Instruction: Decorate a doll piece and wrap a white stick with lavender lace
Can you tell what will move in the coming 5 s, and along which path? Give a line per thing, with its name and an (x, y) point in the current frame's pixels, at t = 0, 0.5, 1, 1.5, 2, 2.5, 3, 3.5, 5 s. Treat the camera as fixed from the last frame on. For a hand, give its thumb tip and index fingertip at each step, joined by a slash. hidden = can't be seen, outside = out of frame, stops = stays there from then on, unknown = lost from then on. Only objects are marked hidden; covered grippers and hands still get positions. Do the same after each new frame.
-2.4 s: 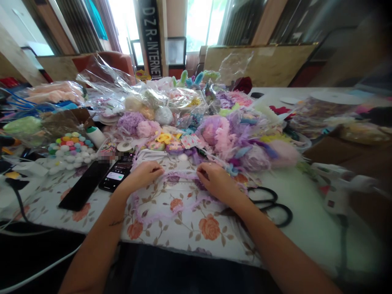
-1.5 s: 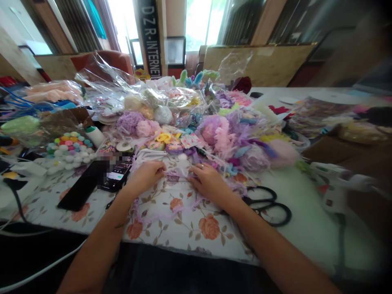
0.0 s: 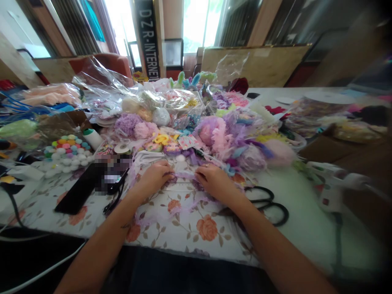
left hand: (174, 174)/(176, 175) (174, 174)/(177, 176) (174, 173)/(176, 176) (170, 176)/(173, 177) (169, 183)/(170, 177) (164, 179)/(169, 179) (169, 182)/(167, 181) (168, 178)/(166, 184) (171, 179)/(174, 183)
right hand: (198, 174)/(197, 178) (197, 172)/(197, 170) (189, 176)/(188, 179) (193, 176)/(193, 182) (192, 177)/(193, 183) (197, 179)/(199, 184) (196, 179)/(198, 183) (198, 178)/(199, 184) (198, 176)/(196, 174)

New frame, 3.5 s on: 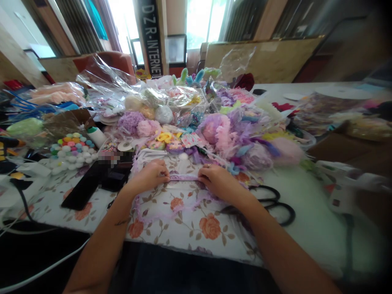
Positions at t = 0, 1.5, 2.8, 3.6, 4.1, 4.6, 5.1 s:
lavender lace strip: (183, 177) (186, 177) (180, 178) (185, 177) (191, 178) (189, 182) (180, 177)
left hand: (171, 176)/(168, 182) (173, 178)/(177, 181) (167, 166)/(160, 174) (180, 170)/(181, 168) (195, 175)/(189, 184) (188, 179)/(185, 185) (167, 177)/(173, 177)
right hand: (201, 177)/(202, 183) (201, 174)/(199, 172) (195, 179)/(193, 181) (195, 174)/(193, 179) (194, 175)/(190, 179) (193, 178)/(190, 182) (195, 175)/(194, 181)

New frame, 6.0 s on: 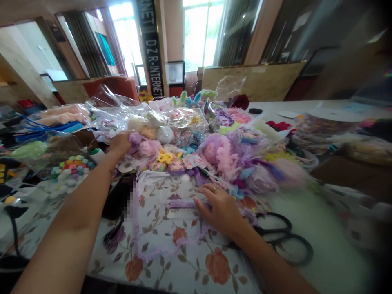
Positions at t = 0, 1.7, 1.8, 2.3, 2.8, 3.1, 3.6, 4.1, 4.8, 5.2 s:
white flexible stick: hidden hidden hidden hidden (182, 126) (219, 167) (188, 191) (179, 160) (197, 196) (198, 196)
purple fluffy yarn ball: (134, 140) (122, 151) (122, 152) (126, 154) stops
left hand: (132, 141)/(132, 137) (144, 139)/(144, 141) (139, 134)/(138, 137) (153, 132)/(153, 134) (193, 131)/(192, 129) (210, 159)/(218, 159) (166, 180)/(163, 178) unknown
right hand: (197, 198)/(196, 192) (199, 196)/(196, 198) (198, 196)/(196, 199) (199, 195)/(197, 200) (203, 191)/(197, 189) (222, 187)/(238, 173) (219, 204)/(209, 196) (237, 182)/(228, 169) (203, 196)/(200, 200) (203, 198)/(202, 204)

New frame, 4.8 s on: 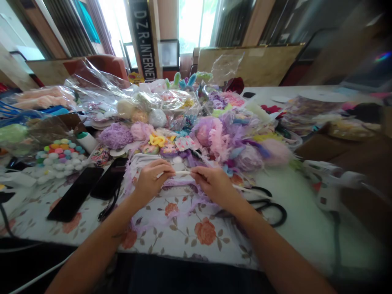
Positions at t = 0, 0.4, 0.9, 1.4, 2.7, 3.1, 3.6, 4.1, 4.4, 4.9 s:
white flexible stick: (188, 173) (188, 173) (192, 178) (201, 184) (196, 184) stops
left hand: (175, 172)/(175, 174) (174, 168)/(171, 170) (177, 178)/(176, 180) (168, 186)/(167, 188) (164, 181)/(164, 186) (163, 184)/(162, 188) stops
right hand: (194, 174)/(191, 177) (194, 175)/(193, 180) (192, 176)/(192, 180) (205, 182)/(206, 187) (201, 183)/(200, 187) (199, 182)/(199, 186) (202, 182)/(201, 186) (225, 181)/(225, 185) (229, 182)/(226, 185) (230, 183)/(226, 186)

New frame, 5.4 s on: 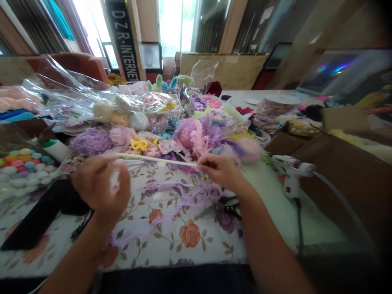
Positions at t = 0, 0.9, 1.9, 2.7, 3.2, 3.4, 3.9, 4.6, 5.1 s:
white flexible stick: (160, 160) (127, 184) (117, 188) (127, 174) (129, 175) (128, 177) (101, 192) (106, 190) (137, 184)
black scissors: (229, 203) (229, 203) (268, 206) (160, 200) (160, 199) (159, 197) (149, 193) (245, 203) (232, 192)
left hand: (131, 168)/(128, 162) (165, 186)/(169, 187) (146, 173)/(148, 175) (141, 166)/(143, 166) (142, 167)/(144, 168) (142, 167)/(144, 168) (138, 165)/(141, 166) (148, 169)/(149, 169) (164, 174)/(176, 170)
right hand: (196, 168)/(196, 171) (169, 184)/(168, 188) (305, 214)/(284, 206) (163, 200)/(177, 209) (157, 204)/(174, 209) (154, 199)/(173, 207) (146, 183)/(165, 201) (242, 200)/(251, 210) (177, 179)/(173, 172)

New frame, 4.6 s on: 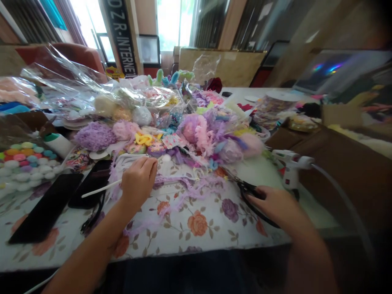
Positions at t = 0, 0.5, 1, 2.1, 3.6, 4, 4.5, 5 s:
white flexible stick: (116, 183) (149, 177) (181, 151) (180, 170) (183, 166) (185, 164) (187, 160) (194, 163)
black scissors: (250, 194) (245, 181) stops
left hand: (157, 163)/(157, 163) (175, 167)/(186, 163) (157, 154)/(158, 157) (180, 173)/(181, 173) (174, 174)/(175, 177) (172, 173)/(173, 174) (176, 170)/(179, 172) (178, 169)/(178, 172)
right hand: (247, 192)/(255, 201) (188, 172)/(183, 166) (210, 146)/(210, 148) (181, 169)/(182, 171) (193, 159)/(195, 165) (197, 156)/(197, 162) (187, 164)/(190, 154) (185, 165)/(184, 166)

